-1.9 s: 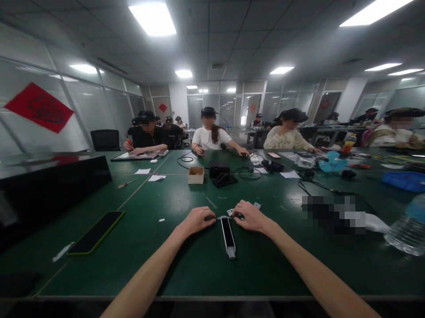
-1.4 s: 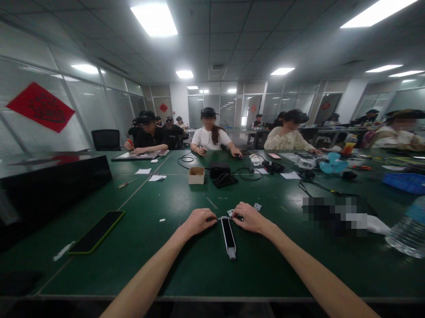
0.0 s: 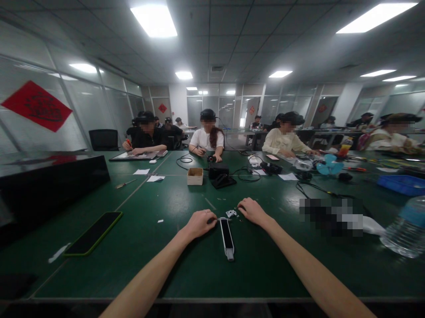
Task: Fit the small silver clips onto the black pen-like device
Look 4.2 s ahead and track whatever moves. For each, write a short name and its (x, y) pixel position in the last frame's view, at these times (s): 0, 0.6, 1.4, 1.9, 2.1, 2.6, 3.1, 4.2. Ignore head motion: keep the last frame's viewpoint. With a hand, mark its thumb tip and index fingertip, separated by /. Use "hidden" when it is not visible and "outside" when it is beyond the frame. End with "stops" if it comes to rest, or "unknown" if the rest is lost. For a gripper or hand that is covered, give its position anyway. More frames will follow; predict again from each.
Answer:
right hand: (239, 208)/(238, 209) (231, 210)/(228, 211) (223, 217)/(220, 217) (222, 215)/(219, 215) (222, 215)/(219, 216) (222, 214)/(219, 216) (233, 217)/(231, 218) (232, 220)/(231, 221)

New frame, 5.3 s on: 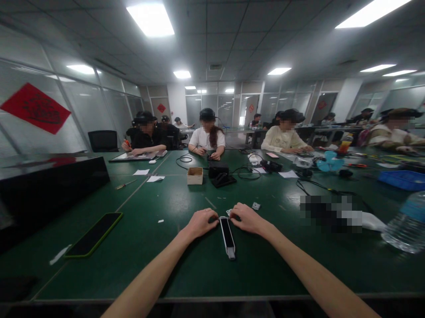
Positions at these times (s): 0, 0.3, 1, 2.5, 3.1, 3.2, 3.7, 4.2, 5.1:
left hand: (218, 222)/(218, 220) (217, 222)/(218, 220) (216, 221)/(217, 220) (220, 218)/(221, 214) (216, 219)/(219, 215) (213, 219)/(215, 217) (214, 222)/(216, 220) (217, 221)/(218, 220) (217, 217)/(217, 203)
right hand: (232, 219)/(231, 220) (232, 219)/(231, 220) (239, 203)/(237, 203) (224, 211)/(224, 211) (226, 213)/(225, 212) (230, 214)/(229, 213) (233, 219)/(232, 220) (232, 220)/(232, 221) (236, 208)/(233, 209)

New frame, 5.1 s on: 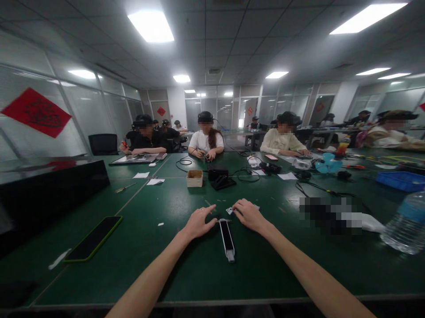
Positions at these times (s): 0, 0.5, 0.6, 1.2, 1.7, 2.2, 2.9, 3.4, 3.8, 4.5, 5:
small silver clip: (230, 210) (214, 219) (212, 219) (211, 223) (213, 224) (214, 225) hidden hidden hidden hidden hidden
small silver clip: (257, 208) (257, 208) (257, 208) (257, 208) (257, 208) (257, 208) (257, 207) (257, 207) (243, 203) (231, 216) (232, 221)
left hand: (216, 220)/(217, 206) (217, 214)/(218, 210) (214, 213)/(214, 211) (212, 216)/(211, 217) (213, 217)/(212, 217) (214, 218)/(213, 218) (213, 221)/(213, 221) stops
right hand: (235, 211)/(232, 211) (222, 219)/(218, 218) (225, 217)/(221, 215) (231, 221)/(230, 222) (231, 222)/(231, 223) (231, 222)/(232, 224) (249, 207)/(248, 205) (258, 206)/(258, 207) (244, 206)/(243, 206) (233, 219)/(230, 220) (231, 221)/(228, 220)

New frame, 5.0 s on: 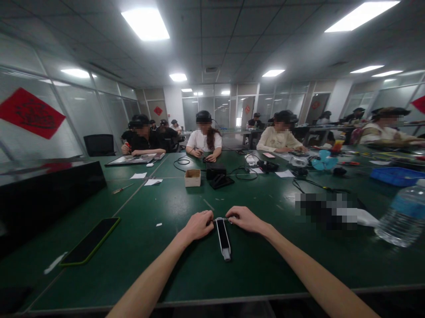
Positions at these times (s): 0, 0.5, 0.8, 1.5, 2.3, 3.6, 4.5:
right hand: (229, 219)/(226, 219) (229, 219)/(225, 219) (227, 219)/(225, 217) (229, 216)/(227, 215) (246, 213)/(245, 215) (229, 219)/(228, 220) (228, 220)/(226, 219)

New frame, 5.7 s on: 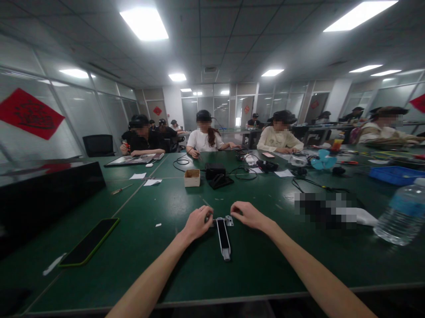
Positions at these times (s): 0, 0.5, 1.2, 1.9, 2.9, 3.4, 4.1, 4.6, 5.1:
right hand: (233, 215)/(232, 216) (221, 217)/(220, 217) (233, 215)/(234, 216) (230, 221)/(230, 221) (229, 221)/(228, 221) (228, 221)/(229, 221) (230, 220)/(230, 220) (237, 216)/(235, 214) (232, 217)/(230, 218)

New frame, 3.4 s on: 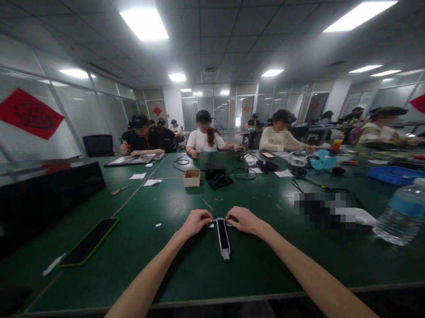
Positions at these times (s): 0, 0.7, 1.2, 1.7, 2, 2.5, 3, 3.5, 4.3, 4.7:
right hand: (228, 221)/(228, 221) (230, 220)/(230, 220) (237, 216)/(235, 214) (232, 217)/(230, 218) (229, 220)/(227, 221) (227, 219)/(226, 220) (227, 218)/(227, 220) (229, 219)/(228, 219) (234, 217)/(229, 219) (241, 210)/(235, 209)

